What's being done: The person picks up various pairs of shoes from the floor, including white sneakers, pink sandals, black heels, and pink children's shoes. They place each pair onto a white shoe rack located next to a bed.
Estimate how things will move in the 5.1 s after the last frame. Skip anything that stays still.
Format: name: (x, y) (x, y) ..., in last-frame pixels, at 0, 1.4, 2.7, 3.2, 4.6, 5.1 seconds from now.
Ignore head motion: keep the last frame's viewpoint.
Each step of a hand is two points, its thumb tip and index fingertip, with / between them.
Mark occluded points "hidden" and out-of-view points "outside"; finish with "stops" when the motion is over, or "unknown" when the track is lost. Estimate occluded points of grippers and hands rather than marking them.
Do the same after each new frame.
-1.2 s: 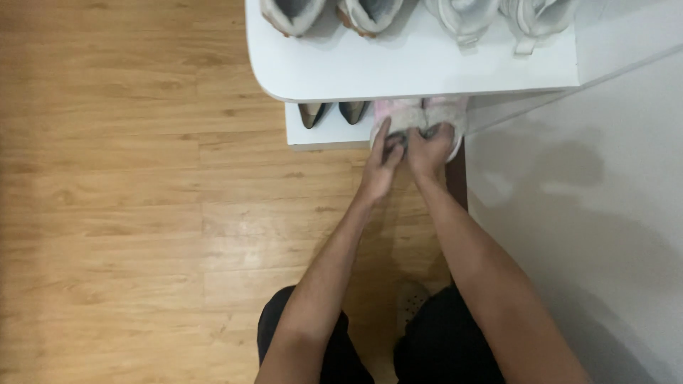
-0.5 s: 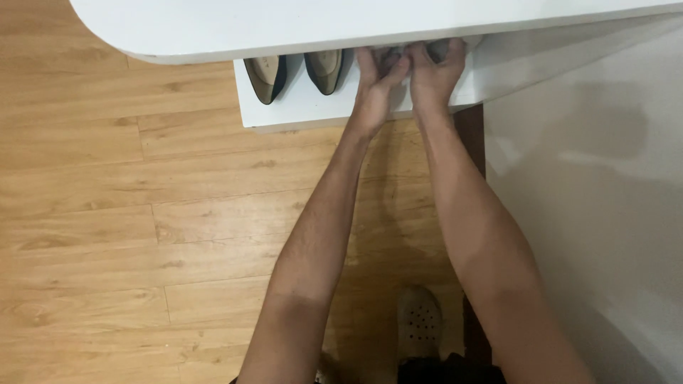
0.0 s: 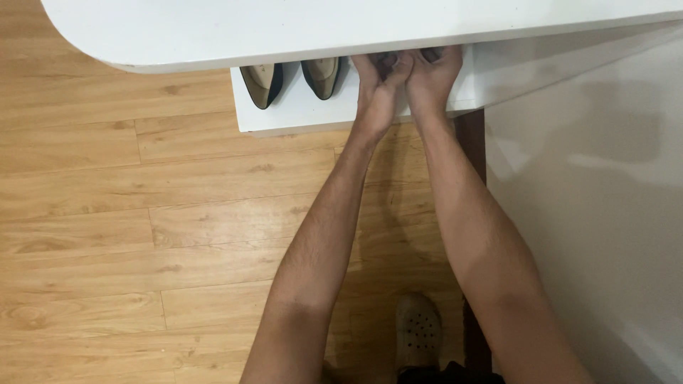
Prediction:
pink children's shoe: (384, 60) (353, 41) (353, 41) (353, 41) hidden hidden
pink children's shoe: (432, 53) (442, 35) (442, 35) (442, 35) hidden hidden
left hand: (405, 56)/(373, 29) (383, 126)/(366, 87) outside outside unknown
right hand: (407, 43)/(428, 24) (373, 100)/(381, 114) outside unknown

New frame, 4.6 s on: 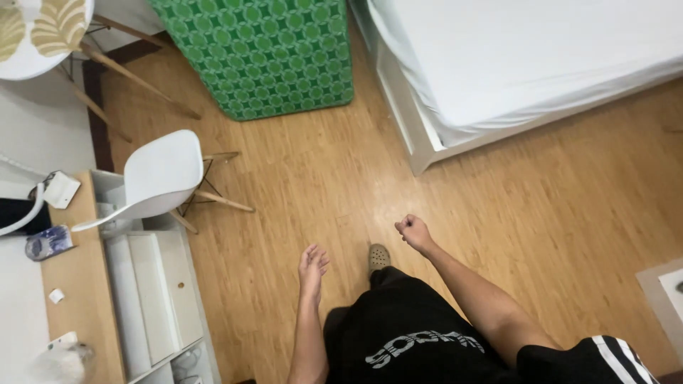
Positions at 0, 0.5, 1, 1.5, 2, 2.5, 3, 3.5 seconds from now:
white chair with wooden legs: (160, 179) (160, 179) (161, 184) (180, 192) (169, 168) (165, 150) (157, 127) (154, 124)
left hand: (319, 251)/(316, 244) (250, 227)/(247, 223) (115, 206)/(125, 224) (150, 218)/(156, 218) (127, 175)/(134, 180) (102, 167)/(114, 164) (93, 146)/(102, 145) (83, 141)/(94, 140)
right hand: (396, 221)/(404, 227) (336, 195)/(344, 199) (223, 177)/(231, 181) (183, 177)/(191, 182) (147, 156)/(158, 164) (143, 136)/(152, 143) (135, 124)/(144, 130) (134, 125)/(142, 130)

